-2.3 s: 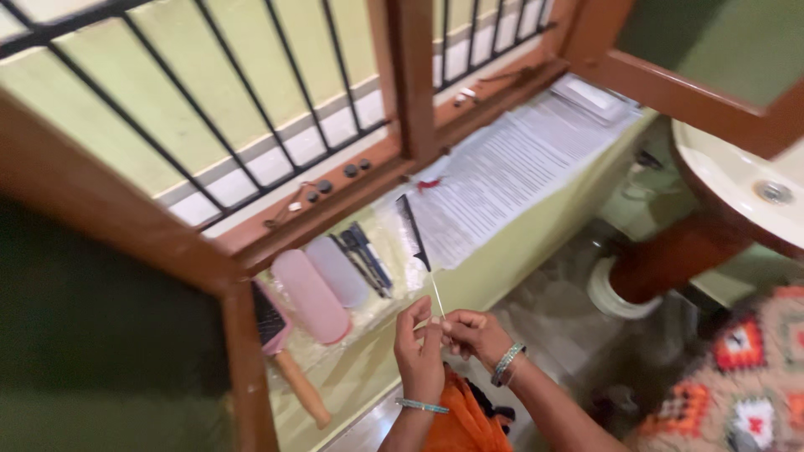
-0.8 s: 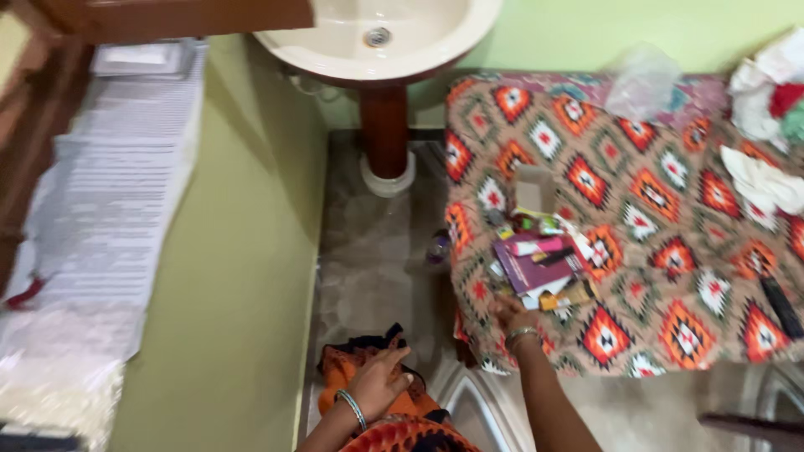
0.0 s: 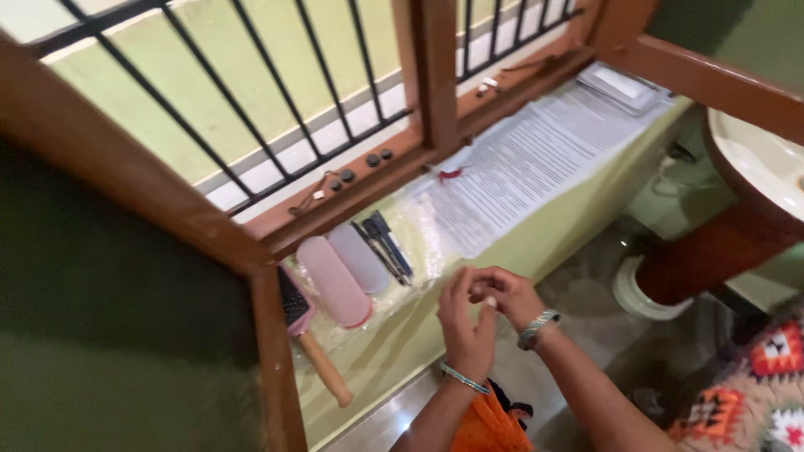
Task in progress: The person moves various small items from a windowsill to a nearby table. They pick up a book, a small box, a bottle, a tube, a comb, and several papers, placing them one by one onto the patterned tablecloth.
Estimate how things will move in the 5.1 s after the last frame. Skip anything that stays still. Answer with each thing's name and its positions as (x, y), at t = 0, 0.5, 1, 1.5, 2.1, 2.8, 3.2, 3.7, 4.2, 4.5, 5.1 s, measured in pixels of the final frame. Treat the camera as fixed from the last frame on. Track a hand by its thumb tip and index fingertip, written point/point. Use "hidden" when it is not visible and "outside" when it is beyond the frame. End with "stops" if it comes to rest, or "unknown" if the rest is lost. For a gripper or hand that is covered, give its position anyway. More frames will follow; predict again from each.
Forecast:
dark blue pen: (392, 244) (392, 244) (393, 211) (414, 219) (618, 390) outside outside stops
small black brush with wide head: (384, 246) (384, 246) (384, 246) (384, 246) (384, 246) (384, 246) (384, 246) (384, 246) (384, 246) (403, 227) (509, 284)
left hand: (489, 301)/(468, 267) (416, 292)/(383, 271) (422, 291)/(397, 267) (426, 294)/(416, 269) (604, 438)/(608, 421) outside outside (575, 381)/(572, 343) (442, 274)/(413, 254) (428, 275)/(401, 261) (517, 318)/(524, 314)
right hand: (480, 290)/(472, 276) (390, 263)/(397, 239) (421, 236)/(424, 233) (441, 243)/(437, 244) (595, 426)/(591, 419) outside outside (563, 349)/(558, 337) (433, 268)/(436, 254) (425, 258)/(430, 244) (528, 338)/(523, 325)

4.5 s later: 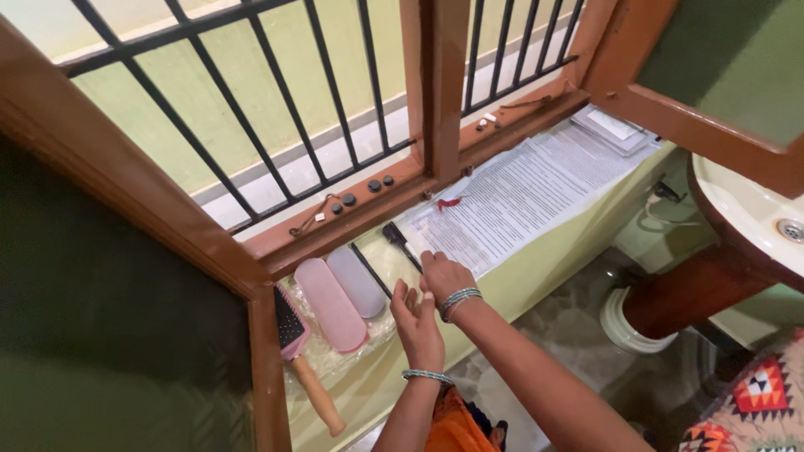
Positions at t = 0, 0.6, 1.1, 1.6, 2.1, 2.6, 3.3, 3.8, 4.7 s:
small black brush with wide head: (404, 249) (505, 309) outside outside outside hidden hidden hidden hidden
thin black pencil: (372, 271) (372, 271) (372, 271) (372, 271) (372, 271) (372, 271) (369, 260) (400, 247) outside
left hand: (428, 296)/(402, 282) (513, 342)/(519, 339) outside outside outside (589, 438)/(586, 408) (411, 319)/(378, 299) (422, 323)/(408, 301) outside
right hand: (424, 279)/(430, 266) (523, 363)/(518, 350) outside outside outside (568, 418)/(565, 408) (386, 294)/(394, 276) (418, 279)/(420, 281) outside

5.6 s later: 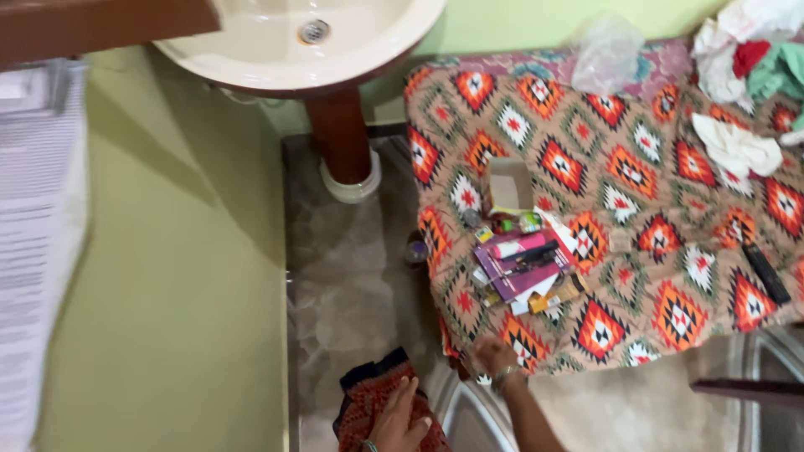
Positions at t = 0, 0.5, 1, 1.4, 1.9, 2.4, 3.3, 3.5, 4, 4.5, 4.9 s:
white pen with black cap: outside outside outside outside (260, 296) (484, 370) (533, 266) stops
left hand: (428, 417)/(413, 377) (316, 388)/(296, 365) outside outside (189, 402)/(168, 380) (480, 424)/(465, 384) (456, 406)/(434, 370) (440, 406)/(413, 370) outside outside outside
right hand: (477, 339)/(477, 333) (325, 345)/(307, 346) outside outside (226, 354)/(225, 352) (485, 385)/(483, 386) (470, 338)/(466, 338) (434, 384)/(429, 382) outside outside outside

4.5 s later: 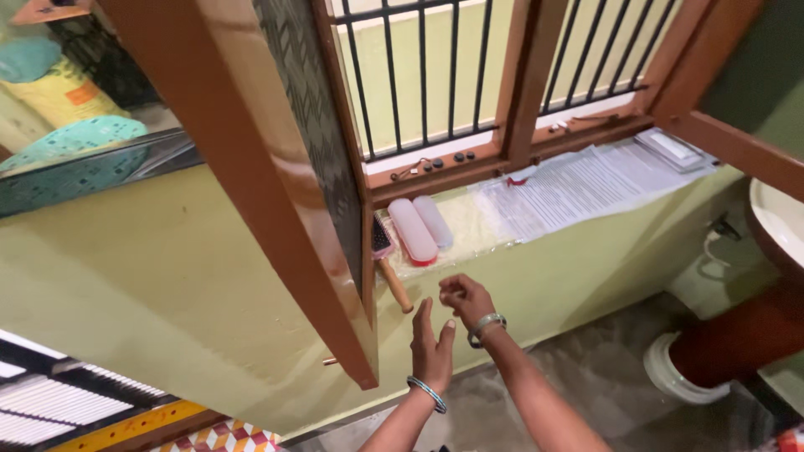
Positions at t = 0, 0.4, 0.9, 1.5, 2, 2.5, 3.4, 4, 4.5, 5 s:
pale lavender case: (433, 222) (432, 220) (438, 220) (503, 247) (576, 430) outside outside outside stops
left hand: (451, 325)/(427, 301) (447, 297)/(420, 275) (451, 294)/(426, 273) (484, 302)/(467, 277) (550, 451)/(550, 429) outside outside outside outside/(631, 439) (496, 332)/(464, 297)
right hand: (444, 297)/(444, 286) (445, 247)/(439, 217) (445, 243)/(447, 222) (509, 262)/(506, 244) (581, 446)/(580, 430) outside outside outside outside (486, 294)/(486, 271)

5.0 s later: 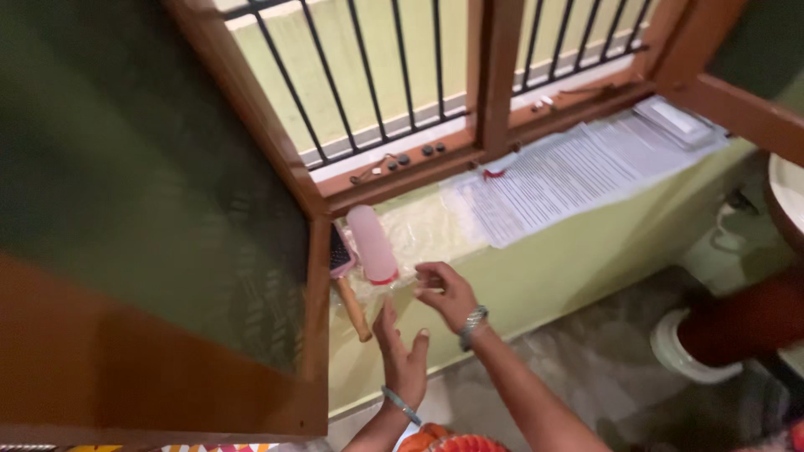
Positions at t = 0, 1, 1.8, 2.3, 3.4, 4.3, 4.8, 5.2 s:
pink and red case: (372, 245) (519, 355) outside outside stops
pink hairbrush with wooden handle: (342, 274) (342, 274) (342, 274) (342, 274) (342, 274) (546, 367) outside outside
left hand: (425, 334)/(389, 300) (533, 376)/(522, 359) outside outside (424, 413)/(398, 378) outside/(514, 445) outside outside
right hand: (417, 294)/(419, 269) (532, 411)/(547, 375) outside outside (414, 355)/(407, 352) outside/(551, 445) outside outside

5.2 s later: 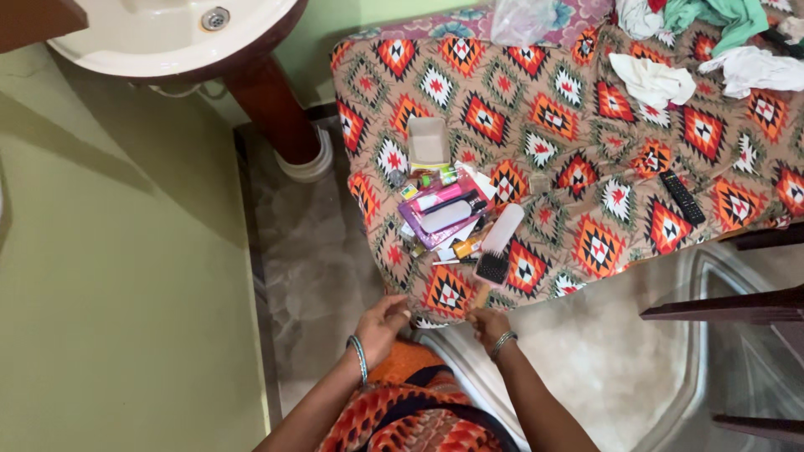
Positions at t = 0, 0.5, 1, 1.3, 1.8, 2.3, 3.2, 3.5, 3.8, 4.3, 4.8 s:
pink hairbrush with wooden handle: (487, 281) (504, 208) (492, 186) (492, 186) hidden hidden hidden hidden hidden hidden hidden
left hand: (406, 314)/(405, 299) (399, 307)/(396, 293) (382, 301)/(379, 291) (328, 292)/(325, 281) (198, 312)/(202, 301) (111, 324)/(107, 307) outside outside outside outside outside
right hand: (472, 308)/(469, 309) (494, 230)/(496, 226) (424, 284)/(424, 279) (345, 270)/(339, 265) (198, 296)/(190, 290) (114, 292)/(111, 288) outside outside outside outside outside

